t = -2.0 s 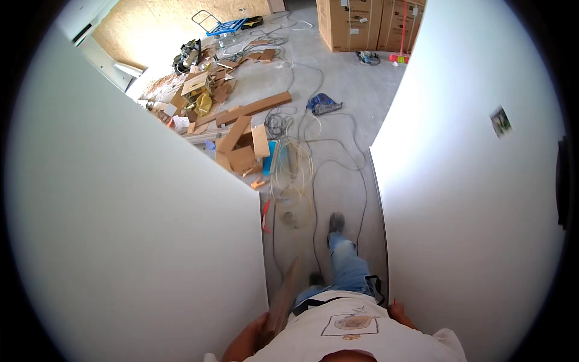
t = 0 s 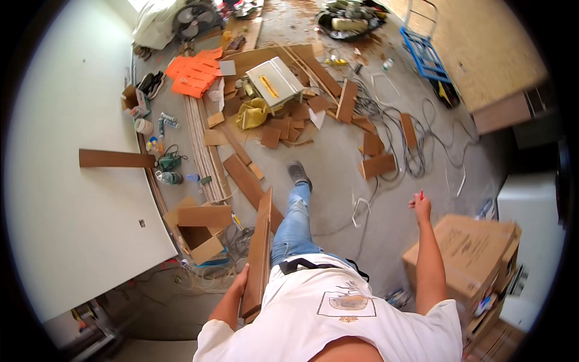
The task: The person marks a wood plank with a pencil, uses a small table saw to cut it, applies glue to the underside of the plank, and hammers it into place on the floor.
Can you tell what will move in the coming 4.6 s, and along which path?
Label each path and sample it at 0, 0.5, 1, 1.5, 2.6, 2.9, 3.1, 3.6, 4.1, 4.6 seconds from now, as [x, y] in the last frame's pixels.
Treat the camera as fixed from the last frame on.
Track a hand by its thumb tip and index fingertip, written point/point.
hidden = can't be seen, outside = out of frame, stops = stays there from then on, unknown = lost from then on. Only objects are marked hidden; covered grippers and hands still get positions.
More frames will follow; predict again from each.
red pencil: [422, 196] [368, 100] [281, 87] [300, 62] [273, 46] [267, 42] [267, 50] [281, 40] [271, 48] [272, 49]
medium-length brown floor plank: [255, 267] [264, 195] [268, 162] [266, 163] [271, 151] [250, 107] [256, 70] [259, 56] [252, 64] [253, 66]
long brown floor plank: [261, 244] [253, 160] [251, 133] [246, 135] [241, 113] stops
left hand: [249, 255]/[258, 262] [249, 187]/[252, 207] [261, 167]/[264, 175] [277, 172]/[278, 178] [275, 157]/[276, 166] [250, 122]/[246, 130] [242, 89]/[234, 95] [250, 69]/[252, 70] stops
right hand: [415, 192]/[411, 196] [363, 100]/[366, 106] [286, 92]/[280, 90] [299, 66]/[300, 64] [272, 42]/[271, 45] [263, 45]/[261, 44] [264, 53]/[256, 52] [273, 41]/[273, 44] [268, 51]/[267, 47] [269, 52]/[268, 50]

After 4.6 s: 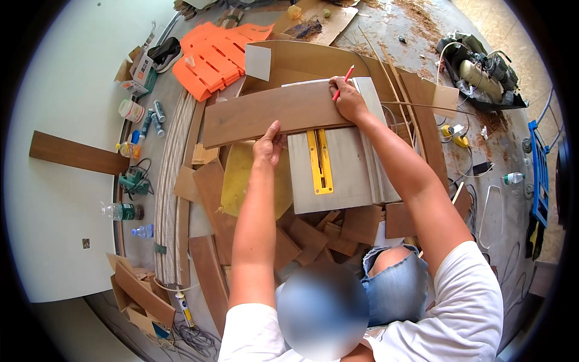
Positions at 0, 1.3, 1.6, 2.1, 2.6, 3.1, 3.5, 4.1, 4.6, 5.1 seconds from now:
red pencil: [343, 83] [355, 125] [360, 130] [393, 139] [398, 132] [441, 161] [433, 215] [417, 160] [430, 155] hidden
medium-length brown floor plank: [279, 111] [280, 159] [282, 164] [213, 220] [219, 303] stops
long brown floor plank: [217, 201] [217, 201] [217, 201] [217, 201] [217, 201] [242, 255] [239, 254] [189, 196] [340, 118] [357, 98]
small square brown plank piece: hidden hidden hidden [372, 158] [371, 158] [412, 174] [403, 213] hidden hidden hidden
left hand: [277, 123]/[275, 122] [282, 169]/[282, 167] [288, 173]/[288, 170] [253, 213]/[248, 204] [222, 294]/[225, 290] [247, 271]/[246, 277] [242, 283]/[248, 289] [183, 280]/[193, 285] [139, 142]/[147, 119] [240, 120]/[247, 120]
right hand: [333, 87]/[333, 83] [344, 129]/[344, 124] [348, 134]/[349, 128] [380, 143]/[381, 130] [385, 155]/[383, 125] [420, 176]/[422, 170] [417, 225]/[420, 220] [401, 166]/[390, 161] [440, 119]/[431, 109] [416, 103]/[413, 101]

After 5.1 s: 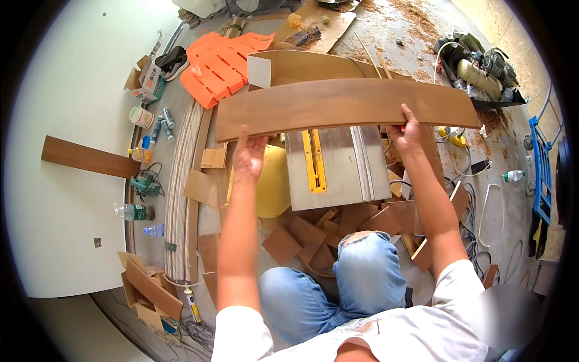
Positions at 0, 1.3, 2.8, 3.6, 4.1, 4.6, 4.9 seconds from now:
long brown floor plank: [348, 103] [328, 110] [333, 146] [329, 158] [413, 142] [445, 75] [411, 10]
short brown plank offcut: hidden hidden hidden hidden [223, 215] [251, 294] [254, 291]
left hand: [239, 128]/[246, 127] [276, 130]/[274, 130] [278, 165]/[277, 165] [285, 176]/[283, 176] [262, 210]/[259, 204] [270, 283]/[271, 280] [269, 281]/[272, 278]
right hand: [404, 105]/[401, 103] [384, 107]/[386, 107] [394, 144]/[393, 143] [400, 156]/[400, 149] [429, 151]/[421, 146] [462, 105]/[458, 91] [405, 22]/[399, 19]

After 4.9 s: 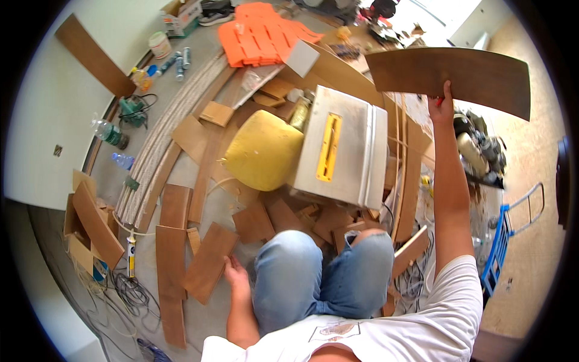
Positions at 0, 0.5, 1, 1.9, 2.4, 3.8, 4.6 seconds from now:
red pencil: [439, 102] hidden hidden [371, 239] [358, 257] hidden hidden
long brown floor plank: [450, 75] [406, 50] [411, 33] [108, 150] [138, 174] outside hidden
short brown plank offcut: [210, 262] [211, 246] [211, 246] [211, 246] [211, 246] hidden hidden
left hand: [223, 257]/[225, 255] [225, 253]/[231, 253] [204, 218]/[205, 213] [103, 205]/[94, 196] [110, 225]/[102, 225] unknown
right hand: [448, 83]/[443, 78] [412, 68]/[404, 66] [423, 44]/[417, 38] [348, 243]/[366, 233] [333, 254]/[342, 255] unknown

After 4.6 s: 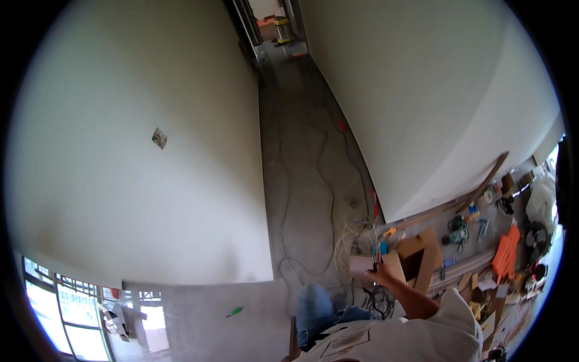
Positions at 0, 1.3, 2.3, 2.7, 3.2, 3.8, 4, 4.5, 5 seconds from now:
red pencil: [379, 258] [332, 74] [313, 50] [300, 33] [289, 27] [279, 22] [277, 22] [261, 25] [241, 26]
long brown floor plank: [293, 337] [262, 114] [261, 66] [259, 60] [257, 49] [258, 42] [256, 40] [252, 39] [243, 36]
small square brown plank piece: [363, 267] [323, 79] [307, 52] [294, 37] [292, 37] [277, 24] [274, 24] [259, 26] [240, 26]
left hand: [299, 336]/[294, 333] [262, 122]/[261, 123] [261, 68]/[259, 70] [258, 61]/[257, 63] [255, 49]/[253, 51] [257, 41]/[257, 43] [256, 39]/[256, 40] [255, 36]/[255, 37] [249, 33]/[248, 34]
right hand: [367, 272]/[374, 271] [324, 78]/[328, 82] [307, 50]/[311, 53] [293, 35]/[297, 37] [291, 36]/[295, 37] [277, 23]/[278, 24] [274, 23]/[276, 24] [259, 25]/[262, 26] [241, 25]/[242, 27]

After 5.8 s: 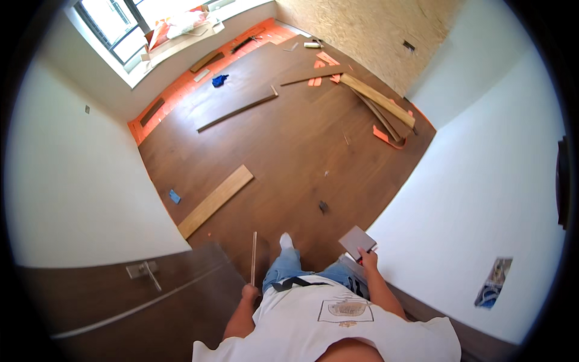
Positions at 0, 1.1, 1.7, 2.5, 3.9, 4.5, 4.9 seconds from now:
red pencil: [366, 254] [331, 69] [321, 30] [312, 3] [303, 32] stops
long brown floor plank: [253, 260] [228, 117] [214, 23] [253, 11] [272, 32] stops
small square brown plank piece: [357, 243] [328, 76] [329, 60] [311, 13] [297, 40] stops
left hand: [261, 286]/[259, 285] [235, 141]/[230, 145] [219, 34]/[216, 35] [248, 17]/[249, 17] [270, 34]/[272, 36] [273, 36]/[275, 39] [282, 34]/[281, 35]
right hand: [364, 248]/[366, 248] [330, 79]/[332, 84] [331, 62]/[335, 66] [313, 15]/[315, 18] [300, 41]/[303, 43] [309, 45]/[309, 44] [310, 43]/[311, 41]

